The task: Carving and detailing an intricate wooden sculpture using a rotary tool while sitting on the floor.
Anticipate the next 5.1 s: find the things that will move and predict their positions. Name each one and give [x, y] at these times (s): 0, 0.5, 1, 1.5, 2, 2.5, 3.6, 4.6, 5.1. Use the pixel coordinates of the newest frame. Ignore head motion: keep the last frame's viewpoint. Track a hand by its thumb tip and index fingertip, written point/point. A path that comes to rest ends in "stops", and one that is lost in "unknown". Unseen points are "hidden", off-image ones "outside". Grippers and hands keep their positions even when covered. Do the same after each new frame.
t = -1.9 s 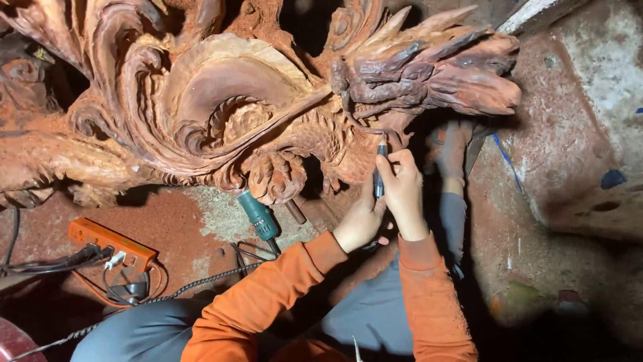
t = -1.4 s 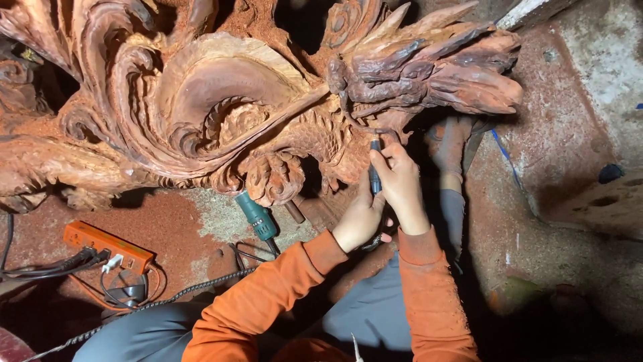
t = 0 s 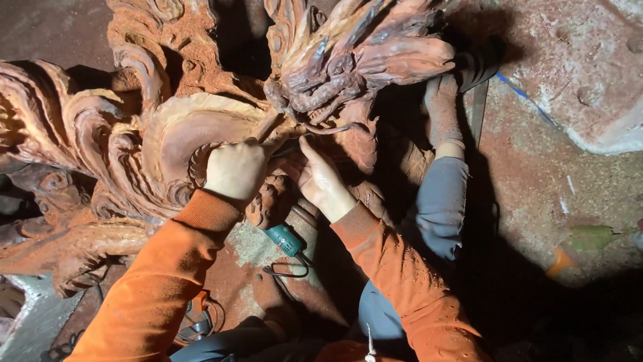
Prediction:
black pen-style rotary carving handpiece: [283, 149] [285, 145] [287, 142] [283, 146] [285, 143] [287, 150] [298, 163] [315, 170] [329, 170]
left hand: [273, 149]/[256, 156] [281, 158]/[279, 140] [276, 155]/[282, 133] [259, 155]/[268, 141] [273, 156]/[280, 131] [279, 160]/[282, 139] [290, 177]/[282, 159] [318, 190]/[303, 166] [326, 191]/[317, 159]
right hand: [301, 135]/[295, 144] [304, 134]/[299, 139] [304, 138]/[299, 141] [300, 137]/[291, 141] [300, 139]/[293, 141] [304, 140]/[300, 145] [315, 148]/[311, 154] [326, 153]/[318, 160] [339, 148]/[329, 152]

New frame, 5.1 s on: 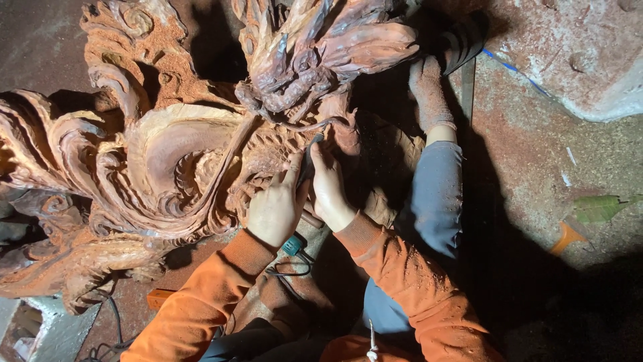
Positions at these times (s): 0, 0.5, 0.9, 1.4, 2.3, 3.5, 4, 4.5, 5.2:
black pen-style rotary carving handpiece: [306, 163] [353, 160] [372, 143] [376, 141] [379, 142] [379, 141] [384, 143] [379, 146] [311, 158]
left hand: [306, 184]/[293, 153] [365, 179]/[337, 148] [399, 161]/[372, 140] [406, 156]/[372, 132] [409, 154]/[381, 129] [409, 158]/[384, 129] [406, 158]/[376, 132] [404, 160]/[377, 136] [314, 181]/[317, 149]
right hand: [312, 139]/[304, 145] [335, 139]/[345, 134] [347, 126]/[354, 132] [344, 122]/[352, 126] [344, 128]/[351, 127] [347, 124]/[356, 121] [357, 120]/[366, 124] [353, 126]/[364, 129] [322, 135]/[320, 148]

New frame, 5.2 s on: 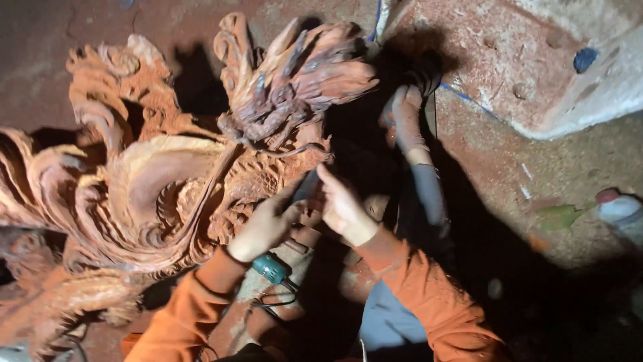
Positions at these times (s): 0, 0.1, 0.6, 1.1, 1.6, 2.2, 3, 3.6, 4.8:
black pen-style rotary carving handpiece: [306, 188] [299, 188] [292, 186] [301, 179] [300, 184] [304, 186] [320, 185] [354, 179] [363, 169]
left hand: [310, 210]/[312, 180] [299, 206]/[301, 183] [295, 200]/[298, 173] [295, 196]/[296, 173] [308, 199]/[304, 177] [315, 200]/[311, 174] [332, 199]/[317, 173] [382, 191]/[337, 172] [387, 177]/[367, 176]
right hand: [316, 167]/[314, 178] [311, 169]/[310, 181] [315, 160]/[307, 178] [321, 160]/[309, 181] [319, 169]/[311, 175] [318, 171]/[309, 175] [320, 162]/[311, 172] [332, 154]/[330, 167] [331, 146]/[333, 161]

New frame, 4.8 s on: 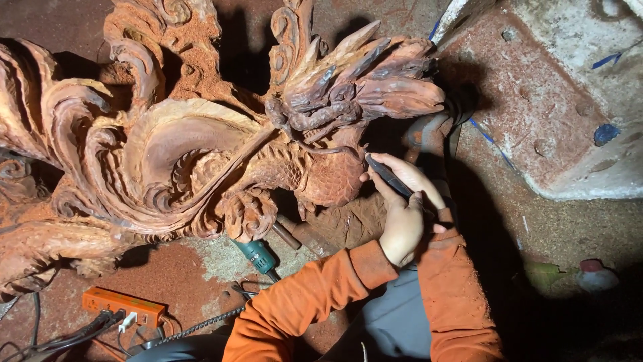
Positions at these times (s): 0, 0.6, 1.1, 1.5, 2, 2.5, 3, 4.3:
black pen-style rotary carving handpiece: [390, 180] [381, 186] [374, 189] [377, 188] [372, 186] [376, 190] [324, 192] [315, 169]
left hand: [413, 193]/[391, 187] [401, 207]/[369, 180] [385, 216]/[360, 186] [392, 213]/[365, 183] [385, 214]/[358, 176] [401, 214]/[359, 181] [333, 202]/[330, 211] [306, 178]/[306, 169]
right hand: [364, 151]/[361, 166] [374, 159]/[370, 176] [372, 163]/[367, 166] [371, 164]/[369, 167] [366, 159]/[362, 166] [366, 161]/[361, 175] [341, 171]/[333, 177] [336, 161]/[322, 165]

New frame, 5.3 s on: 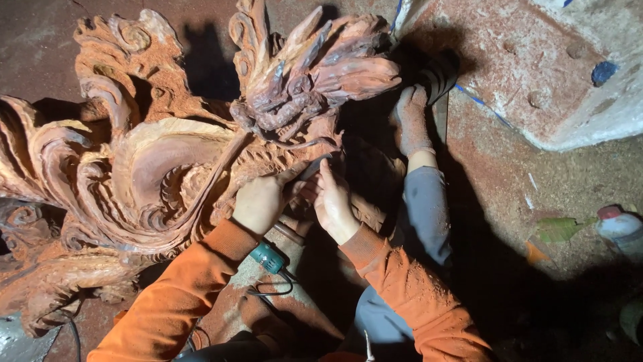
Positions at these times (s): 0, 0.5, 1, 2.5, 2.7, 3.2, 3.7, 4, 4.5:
black pen-style rotary carving handpiece: [304, 175] [304, 215] [290, 250] [258, 286] [254, 286] [230, 344] outside [210, 361] [222, 338]
left hand: [301, 186]/[300, 172] [301, 231]/[297, 207] [288, 267]/[286, 245] [262, 301]/[255, 279] [259, 301]/[250, 279] outside outside outside outside
right hand: [324, 160]/[317, 170] [312, 197]/[310, 208] [396, 217]/[396, 216] [445, 167]/[447, 165] [411, 178]/[440, 175] [262, 325]/[251, 315] outside [184, 351]/[201, 351] [211, 336]/[215, 333]

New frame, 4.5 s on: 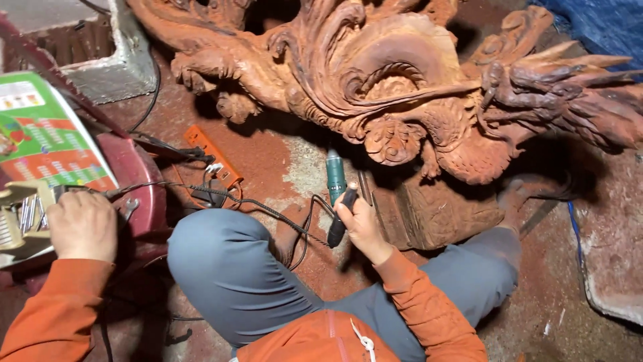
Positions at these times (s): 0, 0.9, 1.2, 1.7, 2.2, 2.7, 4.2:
black pen-style rotary carving handpiece: [342, 216] [347, 222] [346, 226] [353, 225] [367, 239] [368, 233] [359, 235]
left hand: [94, 205]/[88, 207] [99, 198]/[94, 202] [293, 222]/[297, 182] [347, 254]/[354, 230] [372, 270]/[356, 265] [371, 263]/[371, 267] [363, 249]/[357, 256]
right hand: [340, 208]/[337, 209] [335, 224]/[339, 216] [337, 230]/[339, 218] [374, 205]/[362, 206] [365, 243]/[363, 246] [351, 239]/[364, 246] [381, 201]/[374, 196]

